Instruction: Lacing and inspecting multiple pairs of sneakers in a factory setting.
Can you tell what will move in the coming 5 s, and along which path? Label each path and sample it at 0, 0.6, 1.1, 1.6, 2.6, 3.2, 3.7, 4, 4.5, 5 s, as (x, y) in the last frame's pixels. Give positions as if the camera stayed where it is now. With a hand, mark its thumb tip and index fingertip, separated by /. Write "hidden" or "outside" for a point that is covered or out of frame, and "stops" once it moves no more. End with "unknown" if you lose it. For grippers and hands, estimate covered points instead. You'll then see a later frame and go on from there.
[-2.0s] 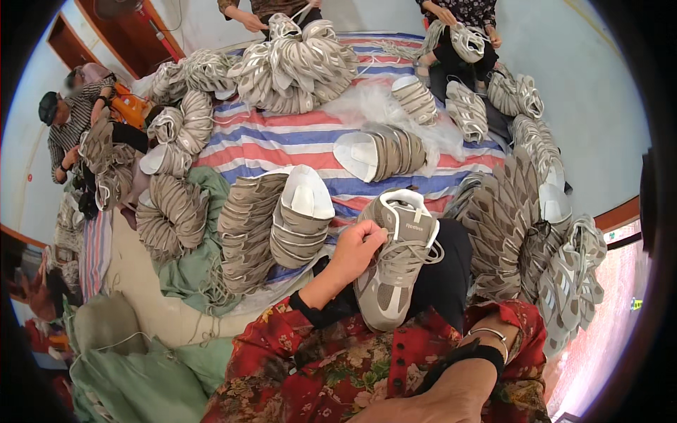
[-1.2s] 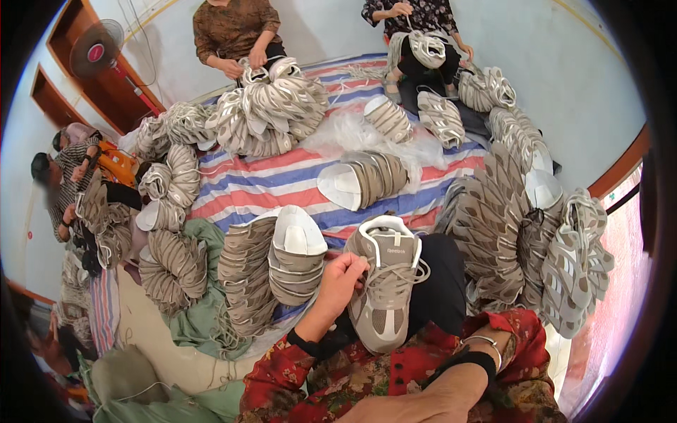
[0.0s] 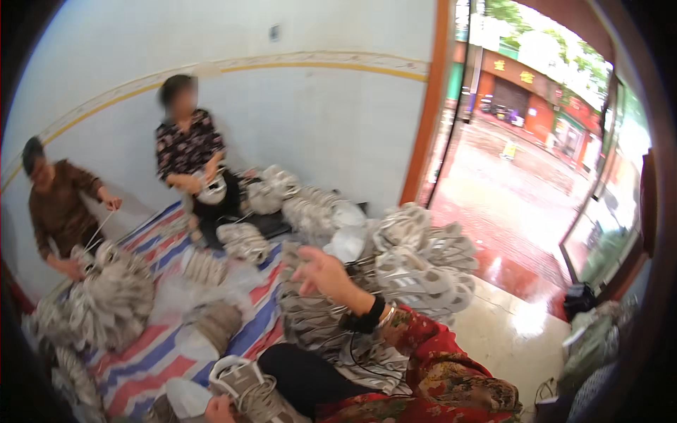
laced taupe sneaker upper: (252, 393) (261, 400) (256, 401) (265, 402) (257, 406) (265, 412) (262, 399) (259, 394) (255, 404) (257, 402)
left hand: (221, 395)/(227, 406) (229, 395)/(232, 404) (229, 392)/(231, 397) (237, 395)/(240, 400) (232, 396)/(235, 397) (229, 385)/(242, 395) (232, 383)/(243, 393) (228, 387)/(241, 395) (215, 398)/(224, 402) (214, 393)/(224, 397)
right hand: (306, 272)/(302, 254) (317, 330)/(305, 321) (223, 365)/(221, 364) (183, 337)/(166, 328) (238, 384)/(236, 387) outside unknown

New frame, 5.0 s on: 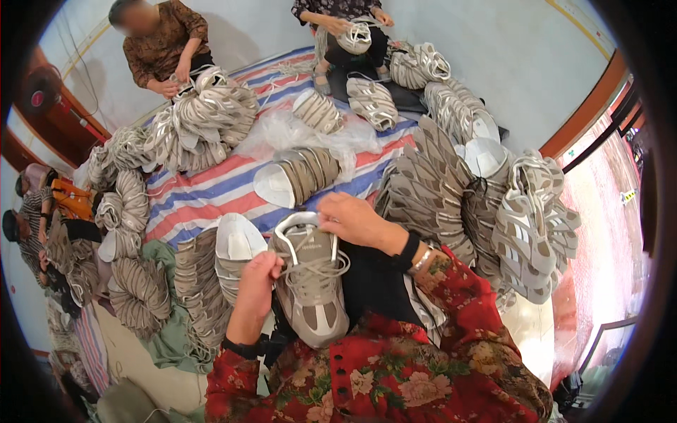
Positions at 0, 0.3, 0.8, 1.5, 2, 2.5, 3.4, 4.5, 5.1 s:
laced taupe sneaker upper: (311, 279) (311, 281) (309, 276) (319, 270) (319, 272) (323, 274) (298, 266) (302, 285) (303, 294)
left hand: (271, 251)/(279, 259) (269, 260)/(269, 270) (271, 262)/(278, 275) (304, 257)/(305, 272) (275, 240)/(289, 244) (308, 224)/(314, 227) (251, 239)/(261, 228) (255, 246)/(254, 241) (249, 241)/(275, 243)
right hand: (325, 229)/(326, 222) (340, 238)/(336, 230) (341, 233)/(343, 229) (361, 210)/(360, 214) (351, 230)/(346, 223) (348, 244)/(336, 233) (319, 224)/(310, 224) (309, 219)/(301, 235) (294, 236)/(285, 245)

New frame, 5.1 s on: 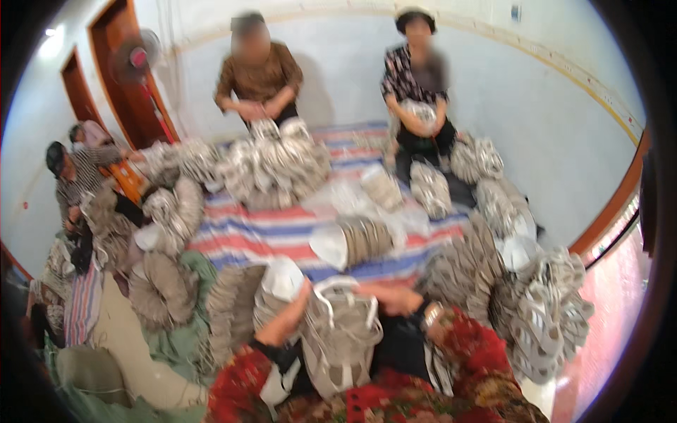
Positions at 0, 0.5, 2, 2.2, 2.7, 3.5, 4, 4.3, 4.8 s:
laced taupe sneaker upper: (341, 336) (280, 291) (283, 277) (282, 277) (286, 269) stops
large stack of nested sneaker uppers: (351, 241) hidden (354, 241) (364, 269) (373, 290) (380, 276) (385, 267) stops
small stack of unlaced sneaker uppers: hidden hidden hidden hidden hidden (345, 271) (338, 325) (334, 330) (332, 333)
left hand: (309, 279)/(328, 288) (245, 256)/(273, 258) (297, 315)/(283, 312) (296, 314)/(283, 310) (297, 315)/(296, 295) (296, 309)/(306, 306) (328, 353)/(301, 320) (329, 303)/(313, 277) (342, 305)/(336, 282)
right hand: (352, 285)/(339, 292) (293, 281)/(256, 227) (372, 233)/(374, 231) (384, 253)/(385, 252) (365, 293)/(364, 290) (393, 269)/(387, 243) (377, 302)/(380, 276) (366, 314)/(370, 291) (369, 338)/(370, 312)

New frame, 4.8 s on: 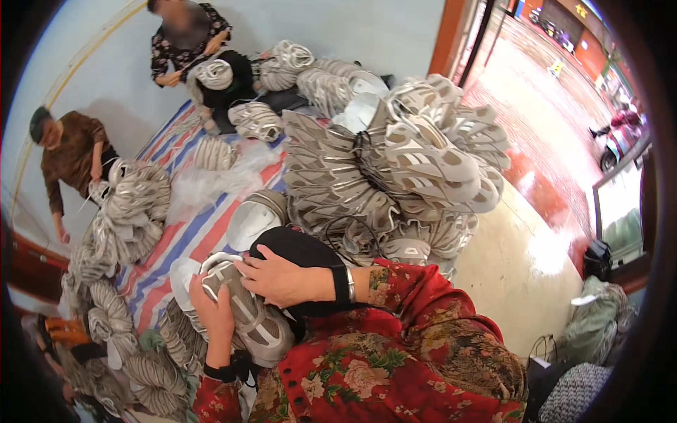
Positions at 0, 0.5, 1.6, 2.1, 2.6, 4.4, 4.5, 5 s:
small stack of unlaced sneaker uppers: (249, 312) hidden (243, 297) (238, 298) stops
bunch of beige shoelaces: hidden hidden hidden hidden hidden (291, 273) (293, 319) (259, 298)
left hand: (225, 289)/(206, 274) (215, 278)/(203, 265) (296, 351)/(303, 343) (291, 372)/(290, 361) (261, 319)/(264, 313) (279, 342)/(274, 307) (292, 348)/(296, 334) (172, 306)/(187, 323)
right hand: (270, 297)/(245, 277) (374, 315)/(377, 307) (353, 296)/(355, 289) (376, 297)/(378, 298) (336, 256)/(336, 254) (256, 319)/(270, 323) (271, 303)/(289, 307) (323, 273)/(315, 266)

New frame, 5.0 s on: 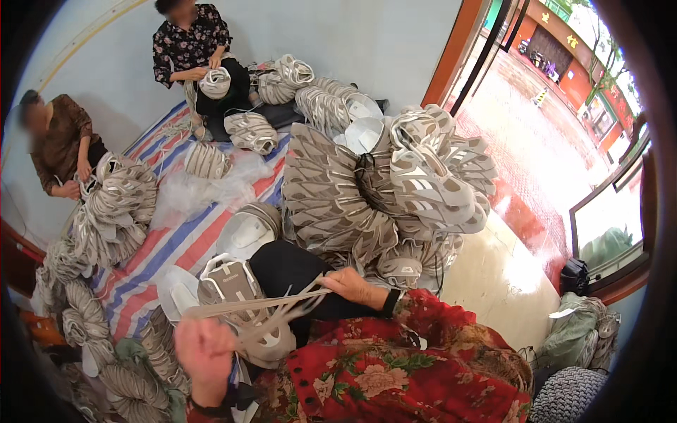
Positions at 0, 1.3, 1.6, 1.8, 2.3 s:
bunch of beige shoelaces: (270, 310) (218, 328) outside (218, 167) (290, 350)
right hand: (325, 286)/(316, 280) (323, 260)/(333, 259) outside outside/(479, 20) (382, 395)/(292, 367)

